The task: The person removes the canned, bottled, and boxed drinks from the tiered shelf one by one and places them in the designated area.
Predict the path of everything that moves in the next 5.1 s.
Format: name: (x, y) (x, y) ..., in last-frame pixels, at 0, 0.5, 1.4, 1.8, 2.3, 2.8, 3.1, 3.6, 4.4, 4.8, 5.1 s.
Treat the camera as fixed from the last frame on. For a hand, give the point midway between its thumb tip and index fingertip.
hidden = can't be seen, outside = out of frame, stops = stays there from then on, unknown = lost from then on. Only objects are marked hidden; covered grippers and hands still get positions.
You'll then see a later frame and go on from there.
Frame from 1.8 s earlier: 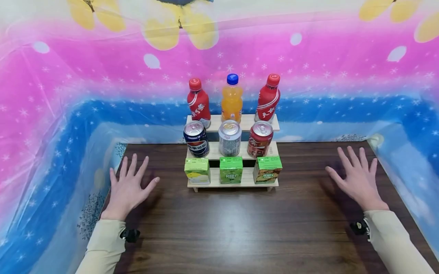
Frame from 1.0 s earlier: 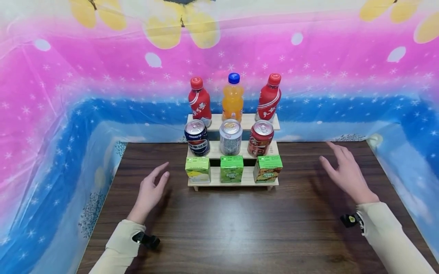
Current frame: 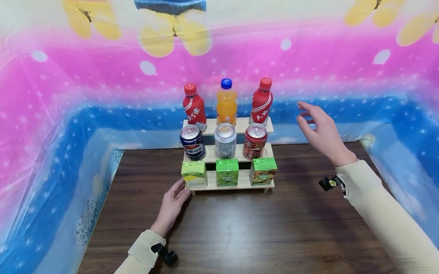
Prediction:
red bottle with red cap: (262, 103) (262, 103) (262, 103) (262, 103) (262, 103) (264, 103) (273, 103) (293, 105) (326, 117) (338, 122) (346, 130)
right hand: (288, 112) (275, 91) (256, 87) (255, 89) (256, 91) (258, 90) (268, 89) (288, 90) (322, 102) (333, 111) (341, 118)

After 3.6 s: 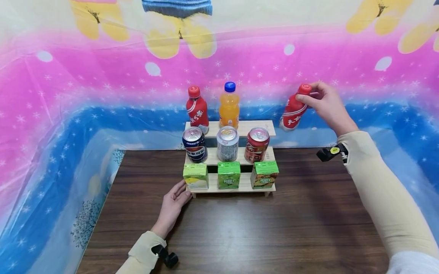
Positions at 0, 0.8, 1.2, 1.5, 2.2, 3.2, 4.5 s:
red bottle with red cap: (296, 109) (328, 121) (340, 126) (348, 134) (351, 143) stops
right hand: (291, 94) (324, 107) (334, 116) (343, 122) (347, 133) (351, 138) (321, 128)

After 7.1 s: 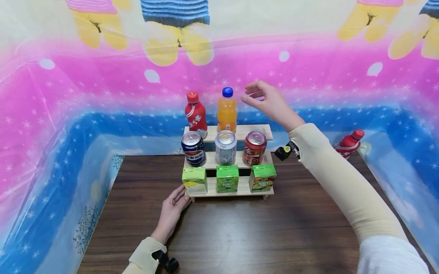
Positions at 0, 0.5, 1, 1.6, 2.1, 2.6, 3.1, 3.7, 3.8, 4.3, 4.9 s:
orange soda bottle with blue cap: (227, 112) (227, 112) (227, 112) (228, 112) (229, 112) (241, 113) (257, 111) (283, 113) (287, 114) (307, 121) (319, 132)
right hand: (237, 96) (229, 97) (221, 99) (219, 99) (223, 98) (235, 97) (252, 95) (279, 97) (284, 98) (302, 105) (316, 117)

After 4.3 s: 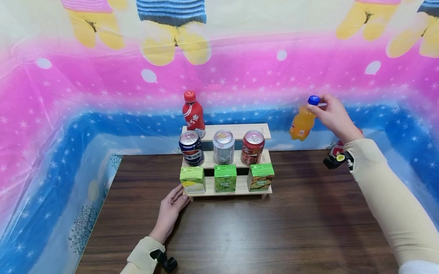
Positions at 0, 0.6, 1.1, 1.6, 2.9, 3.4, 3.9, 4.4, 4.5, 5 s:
orange soda bottle with blue cap: (304, 120) (316, 131) (319, 141) (321, 146) stops
right hand: (300, 104) (314, 116) (319, 127) (320, 132) (331, 117) (305, 107) (279, 100) (259, 92) (254, 90) (234, 86)

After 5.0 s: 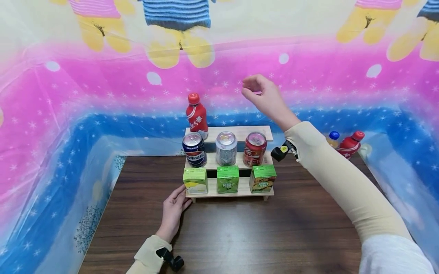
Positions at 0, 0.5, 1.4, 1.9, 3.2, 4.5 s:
red bottle with red cap: (197, 116) (197, 116) (197, 116) (197, 117) (204, 116) (244, 107)
right hand: (237, 88) (224, 88) (201, 98) (191, 106) (196, 103) (239, 93)

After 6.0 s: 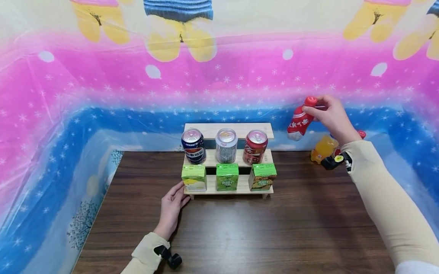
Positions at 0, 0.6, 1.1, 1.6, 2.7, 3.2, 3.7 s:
red bottle with red cap: (301, 119) (305, 135) (301, 145) stops
right hand: (297, 105) (301, 123) (298, 133) (296, 135) (303, 132) (295, 131) (281, 133)

